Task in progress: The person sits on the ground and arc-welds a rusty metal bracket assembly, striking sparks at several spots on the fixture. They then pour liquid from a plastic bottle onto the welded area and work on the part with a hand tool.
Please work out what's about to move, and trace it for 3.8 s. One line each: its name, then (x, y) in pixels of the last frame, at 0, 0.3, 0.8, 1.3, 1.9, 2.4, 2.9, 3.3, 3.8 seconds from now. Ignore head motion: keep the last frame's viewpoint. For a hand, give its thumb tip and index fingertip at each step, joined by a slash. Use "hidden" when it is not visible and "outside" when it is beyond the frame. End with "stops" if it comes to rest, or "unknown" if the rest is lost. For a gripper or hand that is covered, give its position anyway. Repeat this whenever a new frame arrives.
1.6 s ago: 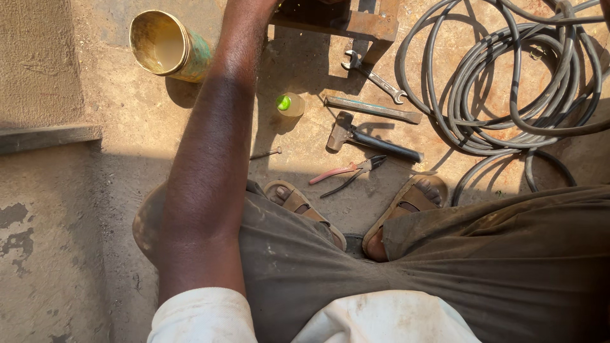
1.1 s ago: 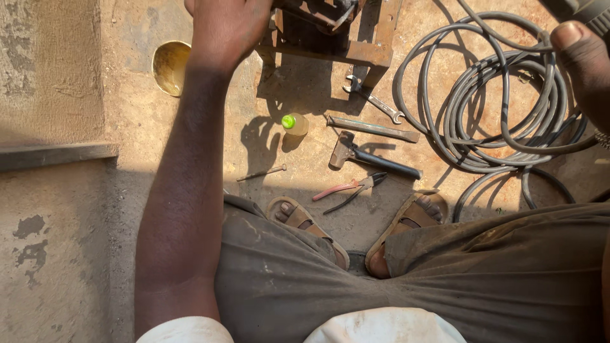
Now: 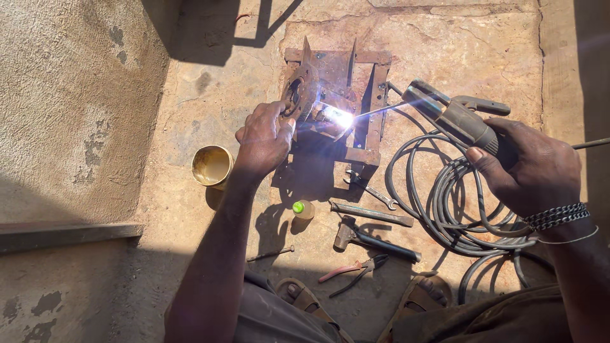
welding electrode holder: (457, 121) (457, 120) (456, 120) (455, 121) (456, 123) (454, 124) (499, 101) (477, 123) (442, 135)
left hand: (290, 124)/(285, 104) (292, 126)/(287, 108) (292, 127)/(286, 107) (293, 126)/(288, 105) (294, 127)/(290, 106) (293, 126)/(286, 107) (254, 115)/(250, 94) (226, 129)/(219, 108) (212, 152)/(206, 133)
right hand: (470, 154)/(489, 126) (469, 152)/(486, 122) (466, 154)/(484, 122) (464, 155)/(483, 125) (465, 157)/(484, 126) (463, 158)/(482, 129) (506, 139)/(524, 114) (478, 158)/(502, 134) (443, 170)/(471, 149)

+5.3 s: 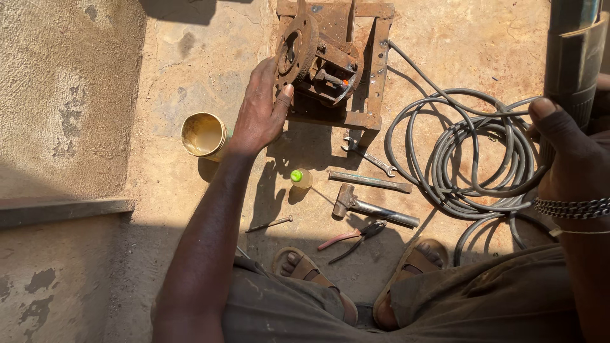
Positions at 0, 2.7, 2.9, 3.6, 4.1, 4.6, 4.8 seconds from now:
welding electrode holder: (574, 62) hidden hidden (521, 105) (460, 103) (438, 107) (436, 110)
rusty metal bracket assembly: (319, 63) hidden hidden hidden (328, 79) stops

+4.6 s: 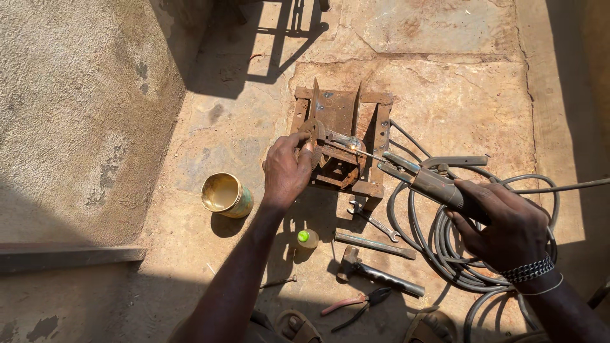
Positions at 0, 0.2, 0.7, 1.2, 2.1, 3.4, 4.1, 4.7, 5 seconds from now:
welding electrode holder: (431, 184) (430, 187) (431, 185) (430, 184) (429, 182) (426, 181) (427, 182) (440, 167) (481, 142)
left hand: (308, 146)/(304, 135) (308, 147)/(305, 136) (306, 149)/(304, 136) (307, 150)/(304, 137) (311, 152)/(311, 142) (312, 151)/(310, 141) (311, 152)/(310, 143) (300, 150)/(299, 139) (288, 151)/(286, 139)
right hand: (449, 213)/(458, 181) (448, 214)/(455, 182) (446, 211)/(456, 180) (444, 211)/(454, 181) (443, 209)/(454, 179) (442, 207)/(453, 178) (441, 208)/(453, 178) (452, 198)/(468, 168) (479, 173)/(491, 156)

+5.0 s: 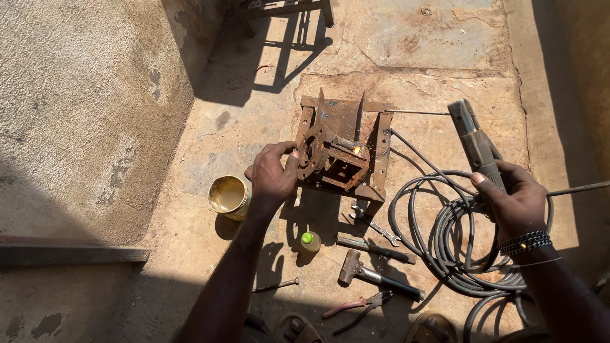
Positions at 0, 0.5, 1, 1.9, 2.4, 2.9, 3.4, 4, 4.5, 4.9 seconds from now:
welding electrode holder: (477, 148) (484, 177) (459, 177) (453, 180) stops
steel chisel: (376, 250) (376, 250) (376, 250) (376, 250) (376, 250) (374, 248) (375, 246) (376, 151) (391, 139) (388, 146)
left hand: (295, 154)/(293, 144) (250, 160)/(249, 145) (236, 209)/(222, 191) (346, 133)/(330, 142) (349, 140)/(334, 130) (347, 133)/(328, 131) (326, 124)/(325, 136) (324, 115)/(326, 129) (324, 112)/(326, 133) (323, 114)/(325, 137)
right hand: (476, 178)/(487, 163) (478, 174)/(476, 177) (451, 173)/(481, 159) (378, 288)/(382, 268) (375, 292)/(378, 275) (381, 261)/(384, 245) (384, 242)/(383, 236) (401, 159)/(409, 153) (418, 141)/(429, 139) (411, 150)/(416, 147)

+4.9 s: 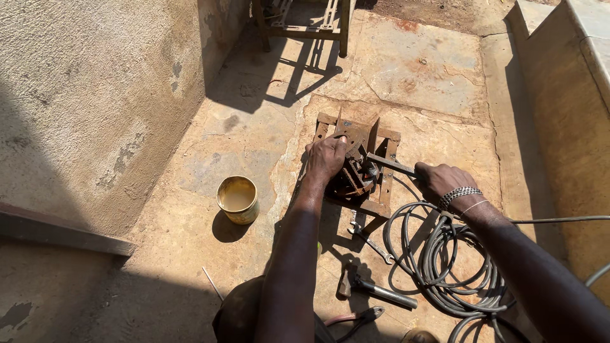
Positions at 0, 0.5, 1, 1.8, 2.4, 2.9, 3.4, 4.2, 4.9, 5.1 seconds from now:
rusty metal bracket assembly: (352, 169) (353, 168) (353, 165) (353, 169) (353, 169) (352, 167) (349, 170) (346, 168) (367, 169) (367, 169)
steel chisel: (402, 169) (391, 170) (422, 153) (375, 271) stops
plastic bottle with green cap: (317, 252) (317, 252) (317, 252) (317, 252) (311, 250) (437, 186) (417, 180) stops
left hand: (347, 132)/(343, 153) (346, 135)/(342, 156) (345, 134)/(343, 156) (355, 141)/(343, 137) (346, 157)/(338, 138) (335, 163)/(335, 135) (333, 168)/(334, 139) (334, 173)/(328, 141) outside/(482, 326) unknown
right hand: (419, 175)/(423, 174) (410, 178)/(418, 178) (420, 174)/(426, 173) (384, 280)/(384, 273) (301, 263)/(301, 235) (434, 204)/(442, 175) (422, 190)/(423, 170) (428, 187)/(423, 165) (425, 186)/(421, 163) (426, 185)/(428, 165)

